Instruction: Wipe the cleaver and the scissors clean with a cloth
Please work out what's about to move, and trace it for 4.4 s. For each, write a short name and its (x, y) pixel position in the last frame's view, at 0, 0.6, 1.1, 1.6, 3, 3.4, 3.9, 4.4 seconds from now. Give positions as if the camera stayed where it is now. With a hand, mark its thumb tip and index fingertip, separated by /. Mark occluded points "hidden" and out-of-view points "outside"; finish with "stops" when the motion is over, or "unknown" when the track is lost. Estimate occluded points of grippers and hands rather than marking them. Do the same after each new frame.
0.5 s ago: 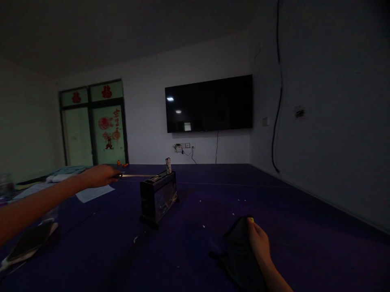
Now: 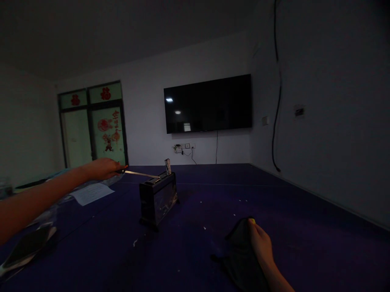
honing steel with black handle: (130, 172) (152, 153) (162, 163) (161, 165) (161, 161) (178, 153) (195, 154) (250, 160)
black knife holder: (158, 200) (158, 200) (158, 200) (158, 200) (163, 189) (183, 187) (208, 192) (256, 194)
yellow and gray cloth: (242, 255) (237, 241) (233, 236) (231, 239) (208, 241) (217, 247) stops
left hand: (118, 174)/(124, 172) (150, 145)/(151, 147) (160, 169)/(161, 174) (161, 171)/(166, 171) (154, 178)/(140, 173) (161, 169)/(156, 162) (177, 172)/(175, 164) (174, 170)/(175, 171)
right hand: (248, 220)/(245, 229) (243, 219)/(240, 229) (237, 217)/(235, 228) (236, 218)/(233, 228) (214, 245)/(207, 223) (213, 189)/(221, 173) (233, 179)/(231, 171) (264, 191)/(298, 186)

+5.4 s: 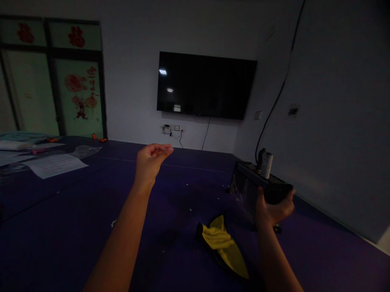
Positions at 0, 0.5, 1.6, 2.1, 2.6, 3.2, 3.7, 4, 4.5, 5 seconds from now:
yellow and gray cloth: (223, 245) (223, 245) hidden hidden (289, 247) stops
left hand: (173, 149)/(169, 152) (162, 142)/(164, 149) (157, 141)/(159, 149) (161, 142)/(157, 157) (173, 148)/(174, 159) (247, 244)/(221, 221) (261, 250)/(225, 226) (259, 254)/(226, 232) (254, 265)/(228, 239) (246, 285)/(228, 252)
right hand: (257, 189)/(294, 191) (258, 170)/(264, 166) unknown

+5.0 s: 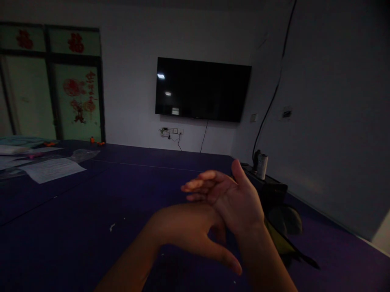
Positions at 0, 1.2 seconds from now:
left hand: (243, 277)/(227, 249) (129, 140)/(129, 146)
right hand: (243, 159)/(202, 180) (252, 179)/(294, 176)

